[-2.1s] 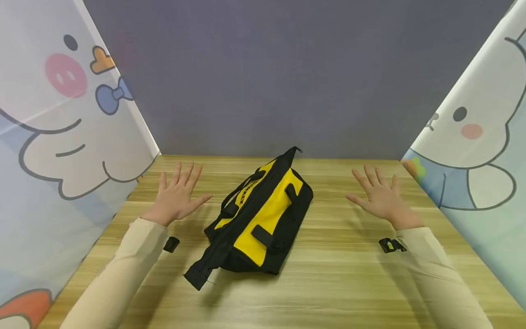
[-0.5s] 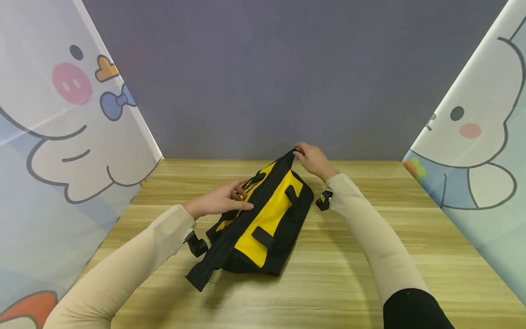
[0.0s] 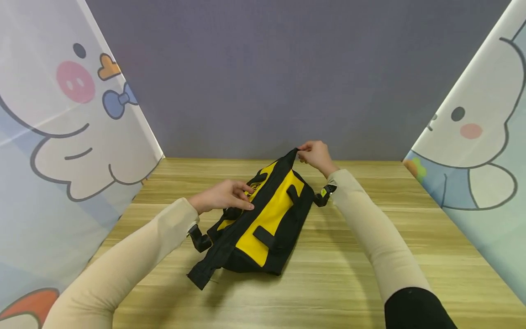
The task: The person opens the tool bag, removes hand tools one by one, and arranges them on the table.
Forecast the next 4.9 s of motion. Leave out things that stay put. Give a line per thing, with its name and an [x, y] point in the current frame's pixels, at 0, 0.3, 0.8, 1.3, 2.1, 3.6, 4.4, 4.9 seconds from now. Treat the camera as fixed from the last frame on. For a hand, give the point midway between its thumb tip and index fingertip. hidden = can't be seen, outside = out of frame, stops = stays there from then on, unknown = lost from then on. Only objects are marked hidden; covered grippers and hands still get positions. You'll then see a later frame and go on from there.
right hand: [299, 151] [300, 149] [301, 149] [295, 154] [281, 164] [261, 204] [240, 227] [229, 242]

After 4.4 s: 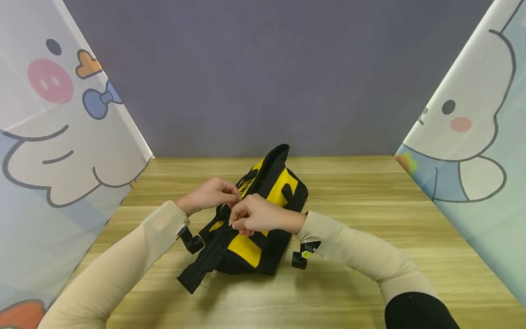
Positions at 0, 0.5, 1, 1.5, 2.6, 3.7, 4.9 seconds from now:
left hand: [237, 203] [233, 202] [230, 201] [230, 208] [210, 208] [191, 213] [195, 211]
right hand: [231, 229] [219, 245] [198, 284] [240, 236] [286, 235] [295, 251] [283, 238]

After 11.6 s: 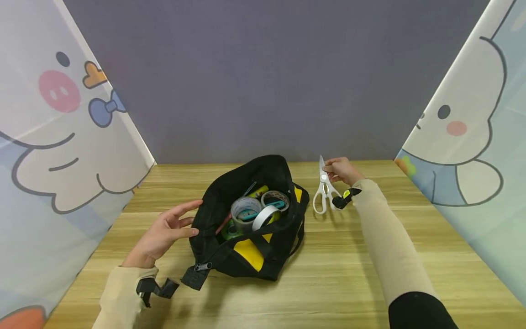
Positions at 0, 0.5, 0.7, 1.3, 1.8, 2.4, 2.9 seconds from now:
white-handled scissors: [324, 186] [326, 196] [323, 196] [320, 198] [321, 200] [321, 200] hidden
right hand: [325, 167] [326, 182] [325, 184] [322, 186] [323, 174] [299, 146] [256, 148]

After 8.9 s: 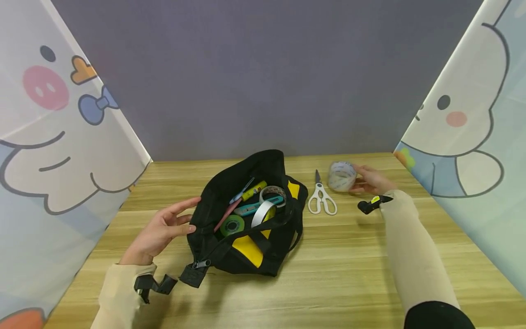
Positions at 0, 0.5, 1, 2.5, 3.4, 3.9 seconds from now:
white tape roll with yellow core: [264, 214] [264, 214] [264, 214] [264, 214] [252, 210] [249, 196]
right hand: [356, 169] [355, 172] [354, 157] [245, 204] [250, 203] [250, 186]

